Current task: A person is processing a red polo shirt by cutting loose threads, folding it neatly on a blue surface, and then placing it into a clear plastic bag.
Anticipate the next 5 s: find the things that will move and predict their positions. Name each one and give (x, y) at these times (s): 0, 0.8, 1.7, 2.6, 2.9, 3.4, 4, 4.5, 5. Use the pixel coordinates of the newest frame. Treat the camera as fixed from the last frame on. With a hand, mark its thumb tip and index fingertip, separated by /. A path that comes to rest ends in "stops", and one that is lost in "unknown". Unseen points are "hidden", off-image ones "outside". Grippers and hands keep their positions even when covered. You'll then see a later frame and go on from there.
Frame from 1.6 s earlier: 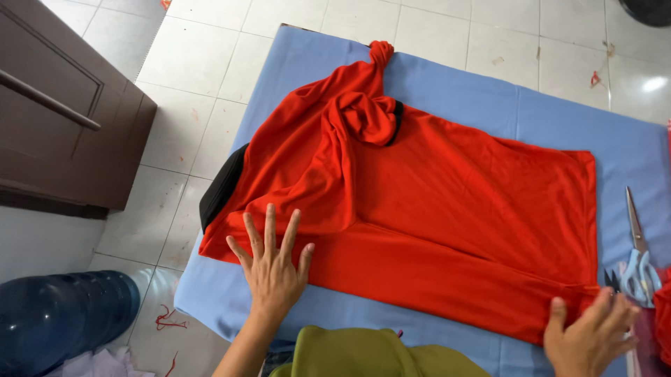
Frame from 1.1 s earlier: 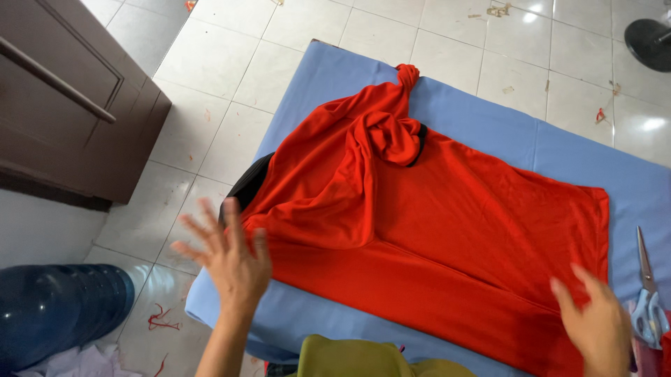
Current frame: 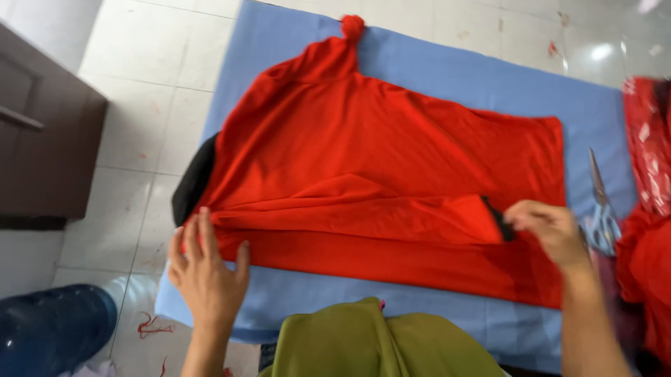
red polo shirt with black collar: (372, 178) (373, 180) (391, 174) (386, 170) (381, 167) (383, 174) (368, 175) (381, 174) (388, 184)
left hand: (243, 244)/(203, 210) (222, 259)/(236, 221) (283, 231)/(290, 200) (311, 217)/(287, 179) (312, 216)/(288, 178) (298, 145)/(285, 114) (239, 82)/(233, 100) (281, 59)/(269, 69) (245, 101)/(251, 97)
right hand: (519, 217)/(514, 219) (526, 260)/(522, 259) (509, 237)/(536, 216) (496, 157)/(498, 157) (552, 178)/(551, 184) (561, 218)/(561, 200) (548, 123)/(560, 118) (551, 119)/(553, 111) (591, 182)/(587, 174)

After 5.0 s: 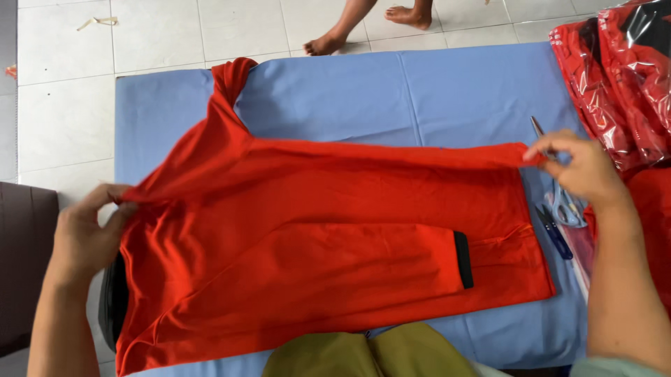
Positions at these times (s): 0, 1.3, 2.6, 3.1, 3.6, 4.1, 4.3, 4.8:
red polo shirt with black collar: (325, 230) (308, 261) (346, 259) (331, 261) (326, 258) (331, 261) (331, 258) (325, 263)
left hand: (132, 206)/(138, 198) (128, 257)/(136, 241) (137, 278)/(141, 251) (90, 241)/(119, 216) (74, 232)/(94, 221) (162, 269)/(162, 264) (158, 266)/(165, 267) (162, 253)/(155, 232)
right hand: (536, 163)/(528, 157) (246, 220)/(254, 203) (513, 205)/(498, 199) (469, 188)/(485, 155) (466, 194)/(487, 156) (470, 220)/(463, 211) (472, 218)/(464, 210) (478, 218)/(472, 213)

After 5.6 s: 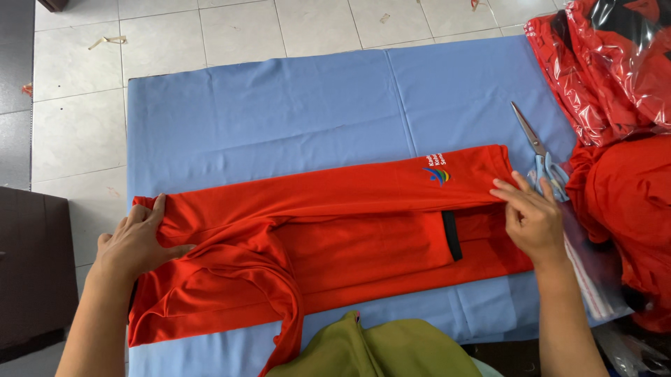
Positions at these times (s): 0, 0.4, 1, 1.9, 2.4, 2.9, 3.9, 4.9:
red polo shirt with black collar: (325, 243) (331, 244) (332, 242) (322, 255) (323, 247) (326, 248) (329, 243) (314, 259)
left hand: (193, 248)/(161, 195) (212, 223)/(175, 194) (163, 216)/(144, 194) (132, 227)/(157, 235) (142, 221)/(156, 224) (141, 224)/(161, 228) (142, 222)/(162, 226) (132, 227)/(155, 229)
right hand: (516, 201)/(491, 194) (471, 178)/(473, 154) (443, 186)/(447, 177) (266, 366)/outside (413, 258)/(407, 258) (406, 191)/(412, 189) (440, 260)/(435, 253) (529, 243)/(524, 217)

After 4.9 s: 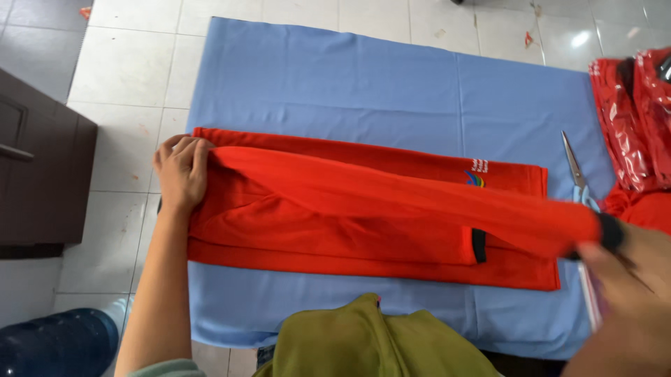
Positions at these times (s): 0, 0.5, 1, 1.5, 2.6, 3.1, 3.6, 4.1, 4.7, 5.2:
red polo shirt with black collar: (367, 215) (363, 217) (343, 242) (338, 207) (343, 207) (357, 210) (348, 218) (359, 212) (336, 207) (329, 206)
left hand: (201, 145)/(216, 155) (202, 143)/(213, 157) (230, 181)/(241, 168) (254, 215)/(253, 219) (286, 218)/(256, 186) (308, 228)/(268, 185) (436, 238)/(445, 186) (494, 261)/(507, 216) (455, 245)/(467, 216) (463, 176)/(440, 157)

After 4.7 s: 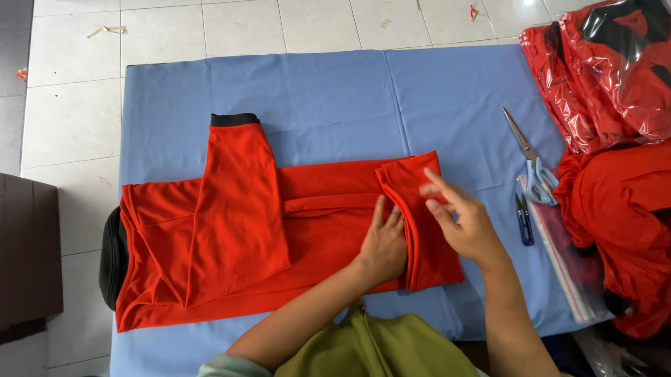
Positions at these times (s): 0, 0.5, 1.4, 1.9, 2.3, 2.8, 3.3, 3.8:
red polo shirt with black collar: (283, 239) (279, 237) (280, 237) (229, 243) (190, 253) (199, 243) (198, 241) (204, 258)
left hand: (413, 249)/(421, 217) (408, 177)/(383, 162) (446, 205)/(432, 203) (336, 181)/(331, 187) (138, 177)/(144, 173) (129, 182)/(127, 171) (125, 193)/(120, 189) (59, 231)/(92, 171)
right hand: (428, 203)/(424, 170) (401, 233)/(419, 188) (433, 267)/(440, 277) (342, 283)/(337, 245) (140, 333)/(89, 302) (106, 338)/(83, 302) (146, 301)/(121, 289) (309, 204)/(303, 207)

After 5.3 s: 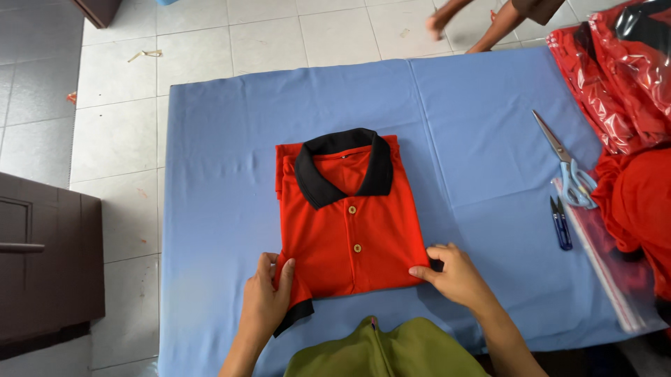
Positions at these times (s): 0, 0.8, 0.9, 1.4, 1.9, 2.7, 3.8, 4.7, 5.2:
red polo shirt with black collar: (349, 218) (352, 223) (351, 224) (348, 225) (350, 223) (353, 221) (350, 219) (347, 221) (335, 227)
left hand: (290, 263)/(283, 272) (283, 191)/(279, 199) (281, 199)/(271, 205) (280, 222)/(280, 232) (282, 178)/(275, 186) (292, 176)/(281, 183) (287, 185)/(274, 189) (280, 198)/(259, 168) (236, 299)/(244, 281)
right hand: (410, 268)/(439, 273) (402, 177)/(404, 180) (400, 187)/(409, 191) (410, 213)/(418, 200) (402, 162)/(400, 160) (410, 161)/(407, 161) (398, 159)/(405, 156) (374, 188)/(392, 152) (314, 237)/(310, 238)

